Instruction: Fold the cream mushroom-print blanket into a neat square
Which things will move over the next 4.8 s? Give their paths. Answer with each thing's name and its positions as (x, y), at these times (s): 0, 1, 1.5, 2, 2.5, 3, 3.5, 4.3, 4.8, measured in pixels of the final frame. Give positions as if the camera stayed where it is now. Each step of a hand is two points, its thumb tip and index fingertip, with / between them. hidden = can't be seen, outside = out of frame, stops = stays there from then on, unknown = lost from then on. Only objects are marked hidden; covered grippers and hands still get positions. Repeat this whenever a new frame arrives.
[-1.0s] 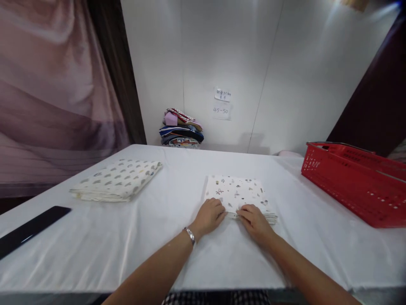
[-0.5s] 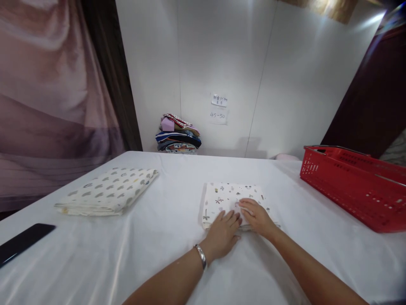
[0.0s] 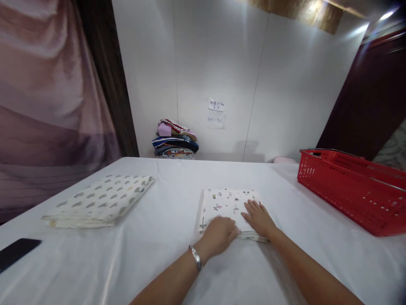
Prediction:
left hand: (238, 231)/(238, 230) (224, 219)/(221, 208) (224, 207)/(220, 198) (224, 207)/(221, 197) (224, 207)/(219, 197) (226, 207)/(221, 197) (219, 203)/(214, 195) (203, 212)/(199, 204) (224, 228)/(226, 223)
right hand: (243, 213)/(245, 204) (227, 206)/(230, 196) (237, 202)/(238, 194) (245, 201)/(245, 195) (226, 199)/(227, 190) (229, 201)/(229, 193) (264, 216)/(263, 204) (267, 229)/(261, 223) (270, 231)/(260, 226)

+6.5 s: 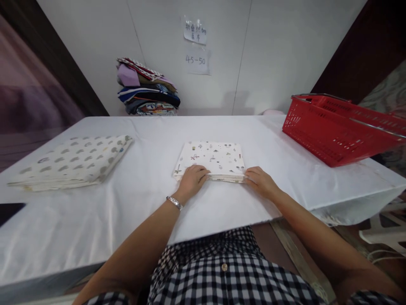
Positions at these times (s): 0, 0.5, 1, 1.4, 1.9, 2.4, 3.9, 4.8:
left hand: (208, 175)/(211, 173) (209, 175)/(211, 173) (210, 177)/(212, 178) (210, 178)/(211, 180) (210, 183)/(211, 172) (207, 163)/(205, 161) (204, 156)/(199, 149) (184, 146)/(171, 144)
right hand: (246, 179)/(243, 177) (231, 175)/(230, 175) (232, 180)/(231, 180) (215, 180)/(211, 171) (216, 160)/(215, 153) (225, 159)/(229, 153) (220, 161)/(224, 152) (228, 161)/(228, 152)

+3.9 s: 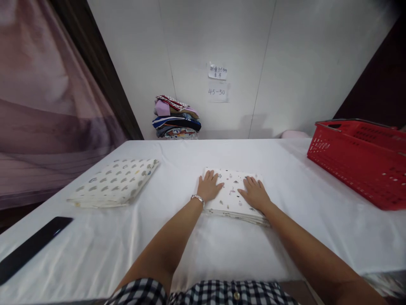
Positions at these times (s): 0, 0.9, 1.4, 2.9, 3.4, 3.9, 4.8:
folded white cloth with small colorful prints: (232, 192) (232, 192) (232, 192) (232, 192) (219, 185) (225, 189) (227, 186)
left hand: (223, 183)/(219, 174) (204, 171)/(193, 169) (210, 190)/(208, 182) (215, 198)/(215, 189) (194, 190)/(189, 184) (208, 201)/(199, 190) (214, 186)/(210, 177)
right hand: (239, 189)/(243, 179) (248, 190)/(248, 179) (229, 194)/(228, 184) (235, 177)/(236, 170) (247, 189)/(249, 179) (258, 183)/(255, 175) (250, 199)/(248, 191)

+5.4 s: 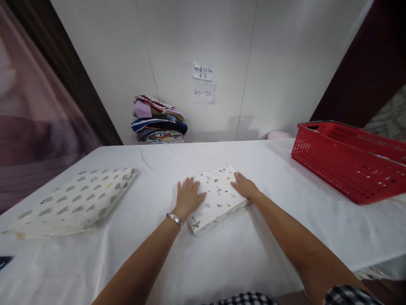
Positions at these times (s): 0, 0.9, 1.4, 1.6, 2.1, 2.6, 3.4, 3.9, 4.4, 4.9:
folded white cloth with small colorful prints: (214, 195) (214, 195) (218, 207) (213, 202) (215, 205) (218, 200) (222, 189) stops
left hand: (204, 191)/(199, 181) (197, 181)/(190, 174) (190, 193)/(180, 181) unknown
right hand: (232, 183)/(235, 174) (238, 182)/(239, 179) (247, 207)/(250, 192) (238, 215)/(246, 193) (242, 191)/(242, 179) (239, 183)/(240, 179) (230, 211)/(226, 208) (231, 212)/(228, 211) (232, 213)/(228, 209) (233, 217)/(229, 210)

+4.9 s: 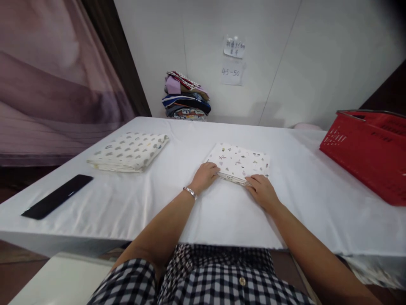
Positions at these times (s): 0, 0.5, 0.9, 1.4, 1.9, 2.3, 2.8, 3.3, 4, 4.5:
folded white cloth with small colorful prints: (239, 164) (239, 164) (239, 164) (239, 166) (239, 164) (238, 165) (232, 168) (234, 172) (250, 179) (255, 179)
left hand: (218, 175)/(221, 172) (207, 171)/(209, 168) (202, 171)/(207, 165) (202, 170)/(206, 167) (211, 175)/(216, 167) (214, 174)/(220, 171) (208, 169)/(204, 160) (216, 172)/(220, 171) (223, 174)/(214, 170) (236, 171)/(229, 171)
right hand: (247, 185)/(244, 179) (249, 186)/(245, 181) (255, 187)/(252, 181) (262, 189)/(258, 185) (265, 187)/(263, 183) (263, 180)/(271, 169) (267, 171)/(269, 161) (250, 160)/(252, 153) (263, 171)/(263, 172) (271, 167)/(264, 176)

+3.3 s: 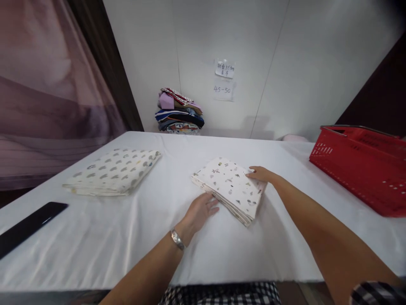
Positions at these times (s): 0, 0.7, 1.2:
folded white cloth with small colorful prints: (230, 187) (247, 195) (253, 197)
left hand: (212, 193)/(216, 190) (220, 195)/(210, 188) (233, 190)/(226, 189)
right hand: (246, 175)/(248, 168) (260, 188)/(261, 188) (268, 184)/(262, 194)

